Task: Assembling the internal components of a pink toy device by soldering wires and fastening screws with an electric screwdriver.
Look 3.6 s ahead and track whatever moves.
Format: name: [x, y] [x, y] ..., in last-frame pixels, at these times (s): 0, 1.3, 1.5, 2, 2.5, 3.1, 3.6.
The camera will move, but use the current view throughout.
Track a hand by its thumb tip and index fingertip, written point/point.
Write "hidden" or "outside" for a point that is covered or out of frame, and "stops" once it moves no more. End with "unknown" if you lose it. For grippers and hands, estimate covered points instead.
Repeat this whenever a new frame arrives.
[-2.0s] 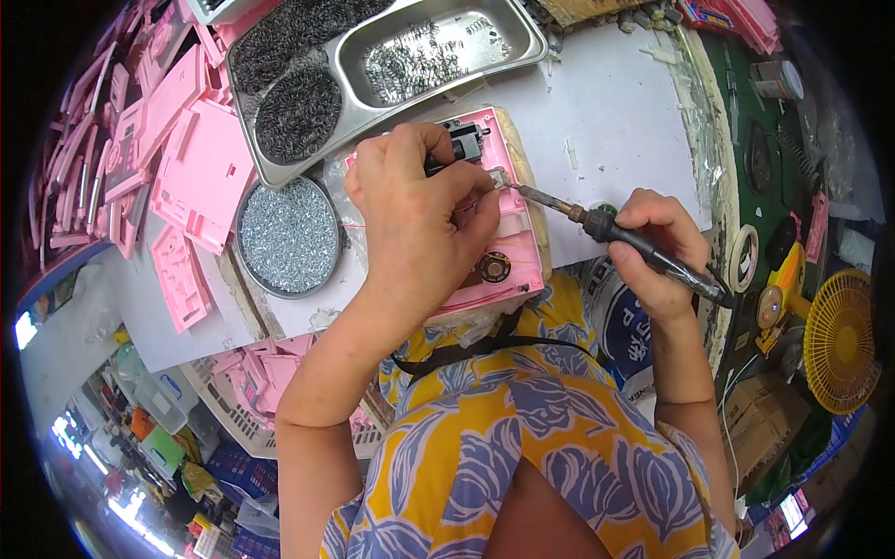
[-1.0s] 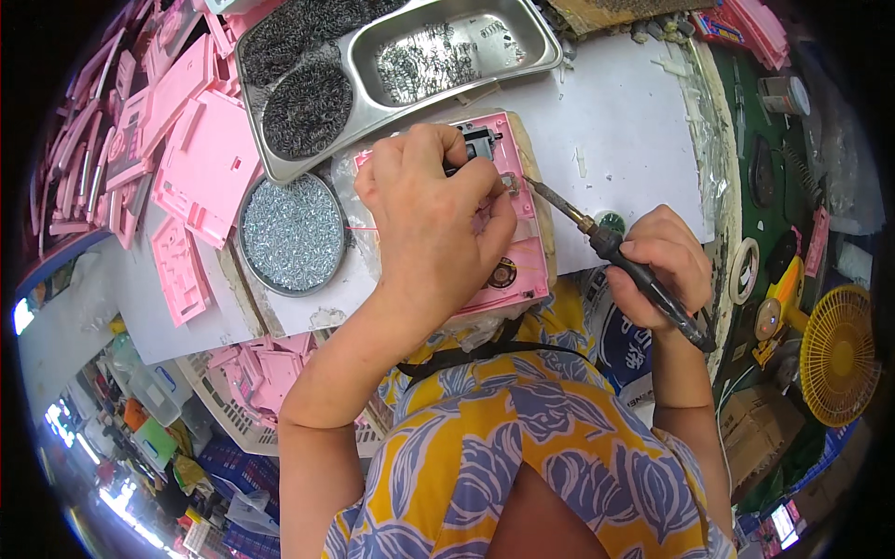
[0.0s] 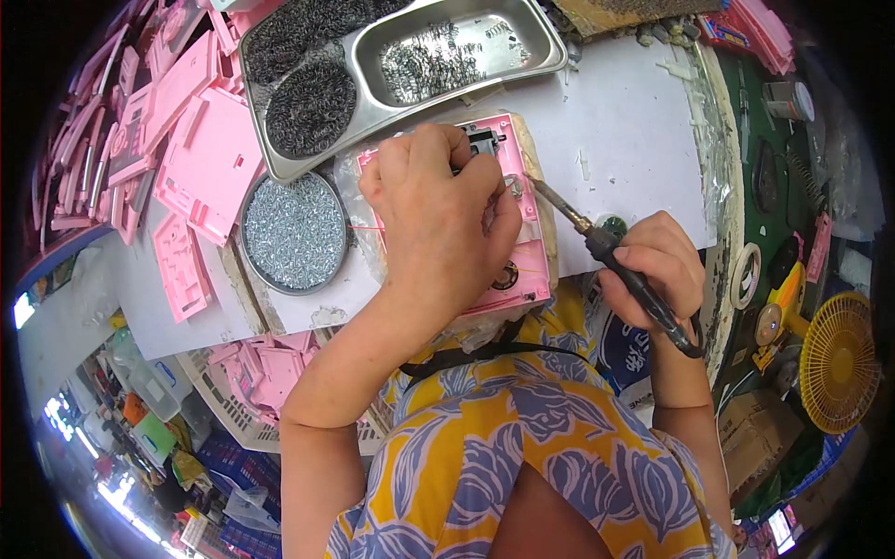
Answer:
black-handled soldering iron: [613, 256] [633, 249] [619, 254] [607, 256] [622, 255] [639, 254] [603, 187]
left hand: [496, 199]/[489, 192] [496, 195]/[492, 188] [495, 196]/[491, 194] [495, 194]/[494, 191] [497, 192]/[491, 191] [453, 228]/[428, 190] [450, 200]/[445, 199]
right hand: [597, 263]/[618, 250] [623, 256]/[647, 238] [607, 262]/[630, 246] [595, 261]/[617, 246] unknown

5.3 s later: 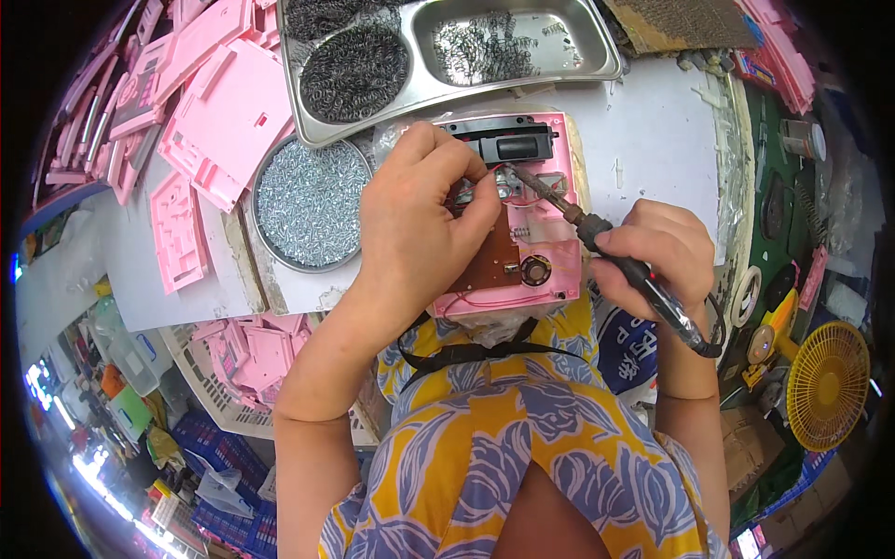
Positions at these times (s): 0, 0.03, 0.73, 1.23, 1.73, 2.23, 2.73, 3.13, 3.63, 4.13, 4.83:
black-handled soldering iron: [610, 245] [609, 245] [625, 241] [610, 233] [624, 243] [657, 254] [709, 264] [705, 261] [710, 260] [699, 251] [670, 308]
left hand: [483, 180]/[471, 180] [483, 180]/[472, 181] [483, 181]/[472, 182] [483, 179]/[473, 182] [488, 175]/[475, 179] [486, 179]/[471, 175] [545, 254]/[547, 241] [539, 251]/[543, 237] [526, 247]/[533, 239] [528, 256]/[532, 245] [521, 251]/[524, 239]
right hand: [592, 255]/[602, 235] [591, 255]/[601, 237] [603, 256]/[619, 229] [594, 245]/[600, 220] [605, 255]/[617, 228] [644, 270]/[663, 241] [696, 277]/[719, 249] [692, 272]/[712, 246] [694, 271]/[716, 246] [686, 268]/[708, 240] [660, 321]/[675, 301]

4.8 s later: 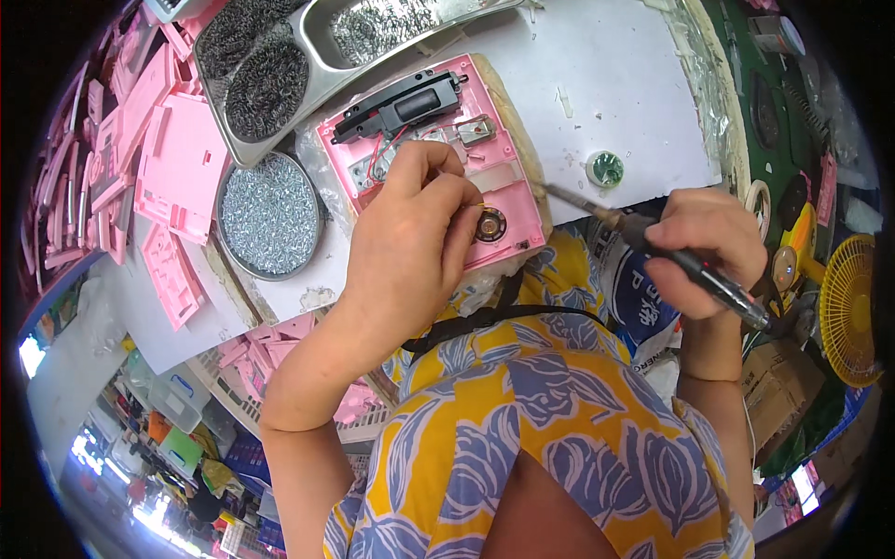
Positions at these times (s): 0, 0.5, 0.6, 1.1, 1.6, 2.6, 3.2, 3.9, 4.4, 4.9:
black-handled soldering iron: [652, 240] [588, 244] [582, 241] [614, 237] [636, 229] [600, 239] [815, 231] [832, 158] [842, 147] [842, 147]
left hand: [470, 211]/[469, 198] [471, 213]/[467, 203] [471, 213]/[469, 202] [473, 215]/[469, 205] [481, 220]/[485, 202] [481, 230]/[489, 209] [471, 221]/[477, 213] [480, 223]/[492, 199] [459, 223]/[463, 197] [432, 175]/[444, 154]
right hand: [644, 257]/[654, 230] [603, 266]/[604, 240] [601, 264]/[601, 239] [629, 253]/[636, 220] [640, 248]/[649, 214] [611, 262]/[611, 231] [818, 230]/[815, 213] [825, 171]/[812, 149] [510, 236]/[511, 203] [492, 133]/[518, 125]

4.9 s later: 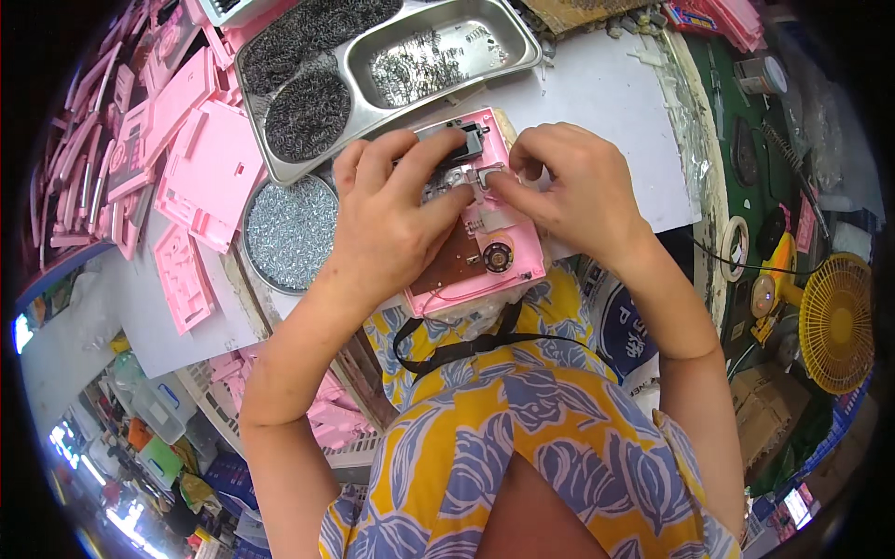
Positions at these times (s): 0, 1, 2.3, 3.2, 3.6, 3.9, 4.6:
pink plastic back cover: hidden hidden hidden outside hidden [770, 25] [451, 189]
left hand: [450, 210]/[462, 192] [446, 259]/[468, 197] [450, 268]/[486, 198] [422, 272]/[444, 207] [431, 291]/[465, 210] [433, 274]/[455, 199] [422, 240]/[358, 163]
right hand: [504, 177]/[525, 171] [526, 223]/[529, 209] [520, 170]/[521, 173] [730, 17]/outside unknown

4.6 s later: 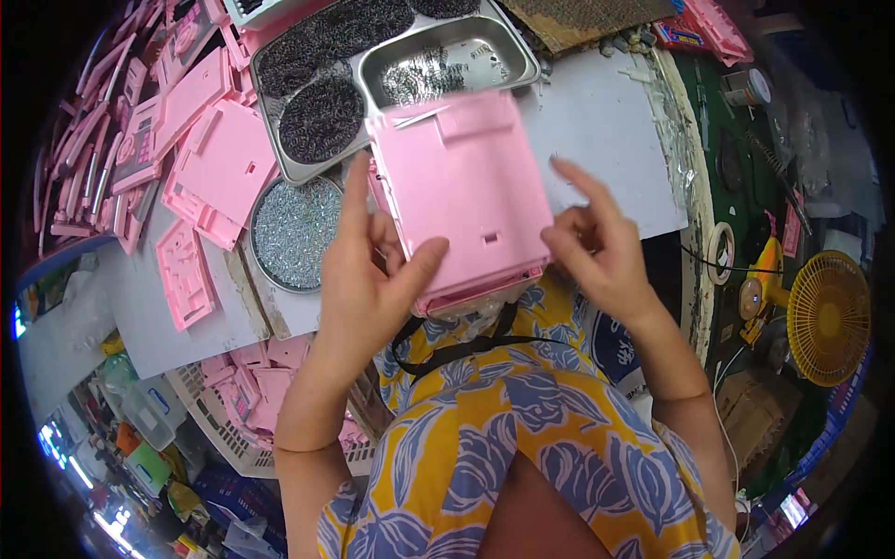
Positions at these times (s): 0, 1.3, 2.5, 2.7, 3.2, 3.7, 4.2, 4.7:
pink plastic back cover: [459, 193] [447, 215] stops
gray electric screwdriver: hidden hidden [676, 173] [706, 193] [714, 303] [737, 277] [748, 312] [749, 300]
left hand: [429, 240]/[370, 166] [318, 231]/[307, 219] [360, 242]/[339, 225] [312, 226]/[300, 220] [300, 207]/[286, 219] [453, 280]/[444, 264] [503, 297]/[499, 278] [515, 302]/[506, 284]

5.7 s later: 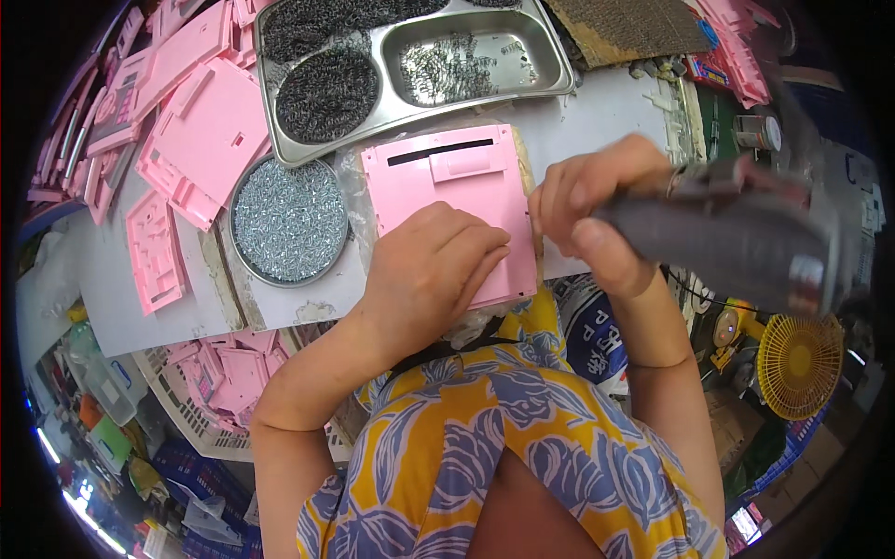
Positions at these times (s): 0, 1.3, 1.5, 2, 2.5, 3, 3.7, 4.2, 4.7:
gray electric screwdriver: [699, 235] [674, 101] [640, 51] [477, 107] [439, 58] [237, 154] [290, 205] [458, 181] [351, 189]
left hand: [496, 255]/[497, 243] [448, 203]/[408, 214] [454, 204]/[438, 201] [421, 223]/[405, 203] [307, 205]/[295, 206] [338, 222]/[326, 216] [372, 256]/[363, 248] [364, 267]/[338, 272] [377, 278]/[348, 280]
right hand: [575, 225]/[594, 191] [536, 95]/[556, 79] [534, 89]/[553, 57] [383, 198]/[437, 93] [309, 143]/[340, 109] [230, 221]/[265, 96] [245, 288]/[297, 191] [314, 252]/[342, 212] [287, 250]/[310, 196]

